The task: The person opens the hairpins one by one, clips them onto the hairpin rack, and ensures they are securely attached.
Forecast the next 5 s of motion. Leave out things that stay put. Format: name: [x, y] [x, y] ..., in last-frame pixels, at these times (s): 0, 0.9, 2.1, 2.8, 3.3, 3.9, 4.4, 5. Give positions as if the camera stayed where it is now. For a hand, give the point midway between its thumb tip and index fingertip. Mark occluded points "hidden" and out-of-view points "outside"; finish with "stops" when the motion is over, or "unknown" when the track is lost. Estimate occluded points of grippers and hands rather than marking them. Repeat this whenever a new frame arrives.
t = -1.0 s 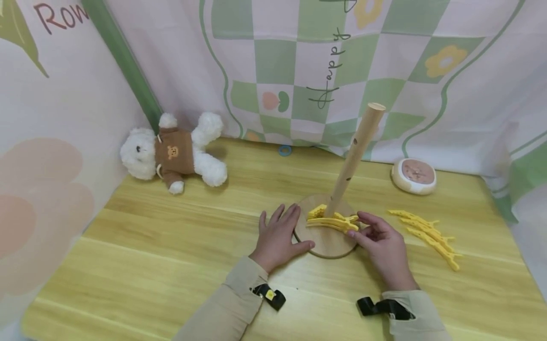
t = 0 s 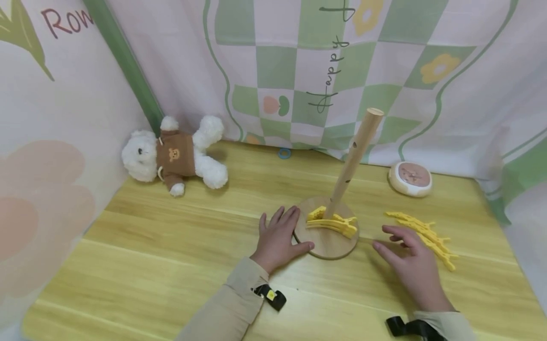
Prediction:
yellow hairpin: [434, 248] [431, 245] [405, 237] [373, 228] [380, 223] [367, 224] [359, 224] [351, 222]
right hand: [388, 237] [449, 246] [432, 243] [402, 237] [407, 234] [396, 235] [389, 233] [381, 229]

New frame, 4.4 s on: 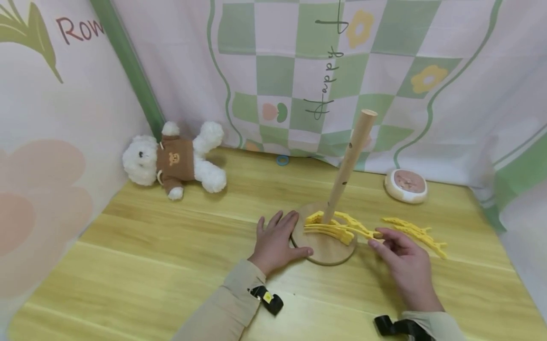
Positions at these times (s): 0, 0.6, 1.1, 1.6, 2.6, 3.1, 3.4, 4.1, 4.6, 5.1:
yellow hairpin: [355, 226] [347, 225] [346, 224] [342, 223] [339, 223] [338, 223] [338, 222] [333, 221] stops
right hand: [385, 236] [377, 232] [374, 230] [370, 227] [370, 226] [367, 225] [367, 225] [361, 224] stops

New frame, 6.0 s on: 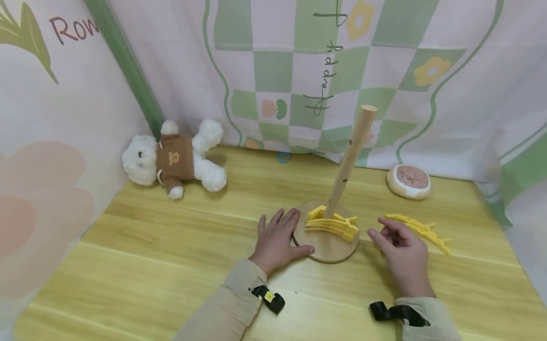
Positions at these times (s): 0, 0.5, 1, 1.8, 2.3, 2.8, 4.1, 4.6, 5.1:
yellow hairpin: [426, 234] [426, 234] [417, 231] [419, 235] [411, 227] [389, 218] [358, 221] [352, 221] [348, 221]
right hand: [385, 225] [430, 226] [445, 229] [454, 242] [440, 234] [417, 229] [386, 231] [381, 232] [377, 232]

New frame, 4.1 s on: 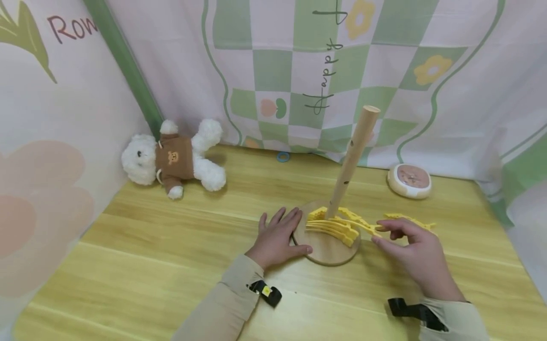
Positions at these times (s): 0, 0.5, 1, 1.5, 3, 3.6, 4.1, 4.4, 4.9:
yellow hairpin: [357, 221] [351, 222] [347, 222] [346, 221] [339, 219] stops
right hand: [386, 231] [381, 232] [377, 232] [378, 231] [370, 228] [366, 228] stops

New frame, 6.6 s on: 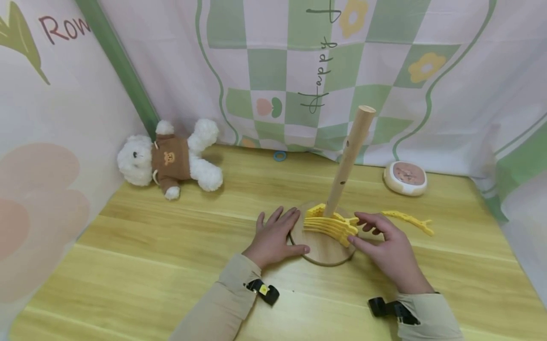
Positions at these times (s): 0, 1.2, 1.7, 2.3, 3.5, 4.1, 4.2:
yellow hairpin: [409, 218] [409, 218] [409, 218] [410, 219] [410, 208] [388, 210] [385, 211]
right hand: [363, 226] [374, 221] [422, 215] [442, 226] [437, 220] [418, 221] [415, 222]

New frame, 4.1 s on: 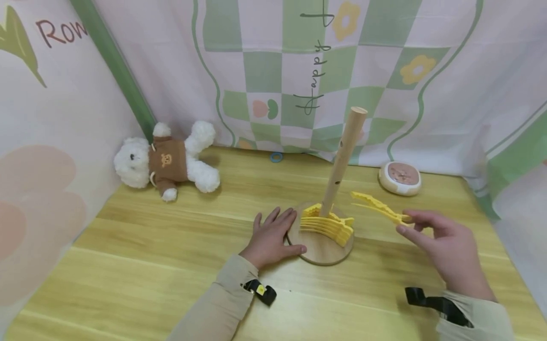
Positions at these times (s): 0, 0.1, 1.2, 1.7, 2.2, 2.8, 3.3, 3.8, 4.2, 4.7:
yellow hairpin: [381, 208] [378, 209] [352, 215] [349, 216] [345, 215] [340, 214] [339, 214] [338, 213] [336, 214] [331, 214]
right hand: [412, 220] [409, 220] [384, 229] [379, 229] [375, 228] [370, 227] [370, 224] [368, 223] [365, 223] [363, 221]

